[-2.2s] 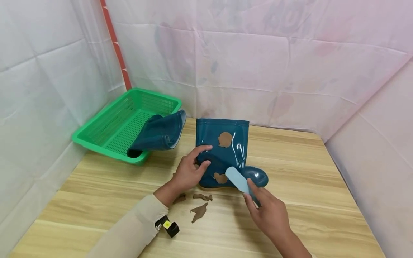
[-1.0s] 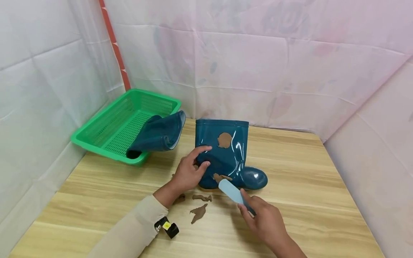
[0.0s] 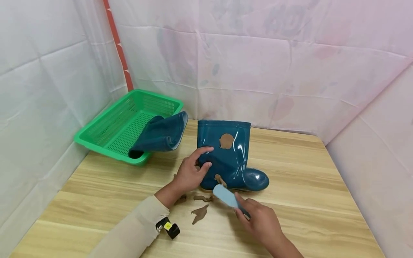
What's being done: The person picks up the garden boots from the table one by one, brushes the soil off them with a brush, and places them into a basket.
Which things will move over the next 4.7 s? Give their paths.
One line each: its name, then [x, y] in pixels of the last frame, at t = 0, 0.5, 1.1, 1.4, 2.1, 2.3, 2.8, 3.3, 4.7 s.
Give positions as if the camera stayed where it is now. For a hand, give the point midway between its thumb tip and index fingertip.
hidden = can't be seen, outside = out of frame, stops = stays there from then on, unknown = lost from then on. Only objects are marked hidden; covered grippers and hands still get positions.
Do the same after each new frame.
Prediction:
light blue brush: [230, 199] [231, 194] [229, 192] [225, 193] [225, 198] [234, 183] [235, 158] [238, 170] [237, 170]
elongated brown soil piece: [221, 181] [218, 179] hidden hidden [217, 203] stops
right hand: [240, 203] [241, 198] [237, 199] [234, 198] [234, 202] [243, 189] [245, 166] [247, 178] [245, 174]

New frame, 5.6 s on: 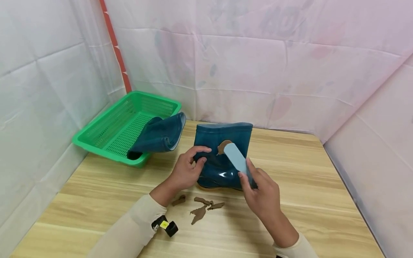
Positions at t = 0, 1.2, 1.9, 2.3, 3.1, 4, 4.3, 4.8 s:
light blue brush: [239, 162] [234, 170] [234, 169] [232, 160] [234, 160] [238, 159] [231, 162] [236, 166]

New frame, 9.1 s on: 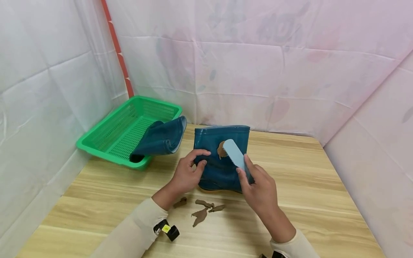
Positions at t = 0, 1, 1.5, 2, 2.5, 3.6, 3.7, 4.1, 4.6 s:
light blue brush: [237, 158] [238, 169] [238, 157] [235, 164] [238, 168] [232, 162] [234, 164] [237, 162] [231, 160]
right hand: [247, 165] [248, 175] [247, 164] [244, 171] [247, 175] [242, 168] [243, 170] [245, 169] [240, 167]

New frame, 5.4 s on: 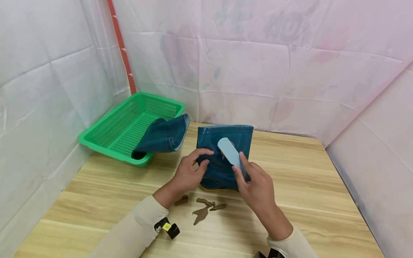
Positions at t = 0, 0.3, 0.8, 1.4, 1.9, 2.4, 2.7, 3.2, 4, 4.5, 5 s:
light blue brush: [232, 156] [237, 161] [238, 158] [243, 163] [236, 156] [248, 164] [252, 161] [251, 159] [242, 172] [246, 172] [250, 176]
round brown soil patch: [224, 151] [225, 147] [225, 152] [227, 149] [226, 153] [232, 150] [235, 150] [235, 154] [219, 181] [219, 227] [219, 227]
left hand: [215, 158] [215, 158] [215, 158] [215, 158] [215, 158] [215, 158] [215, 159] [215, 158] [215, 158] [216, 160] [214, 167]
right hand: [242, 163] [246, 167] [246, 165] [251, 169] [246, 163] [257, 170] [261, 168] [259, 166] [250, 178] [254, 178] [259, 181]

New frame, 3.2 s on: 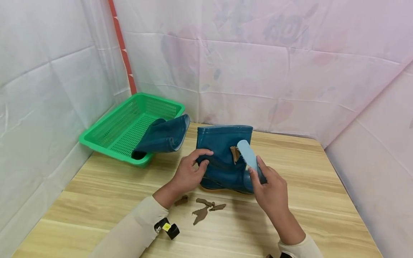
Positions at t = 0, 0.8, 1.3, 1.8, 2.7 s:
light blue brush: [250, 159] [242, 172] [245, 172] [250, 176] [266, 178]
teal rubber boot: [225, 161] [225, 161] [224, 161] [224, 161] [221, 152]
round brown soil patch: [235, 154] [219, 181] [218, 227] stops
left hand: [215, 159] [215, 158] [215, 160] [214, 167] [213, 154]
right hand: [259, 166] [250, 178] [253, 178] [259, 182] [275, 184]

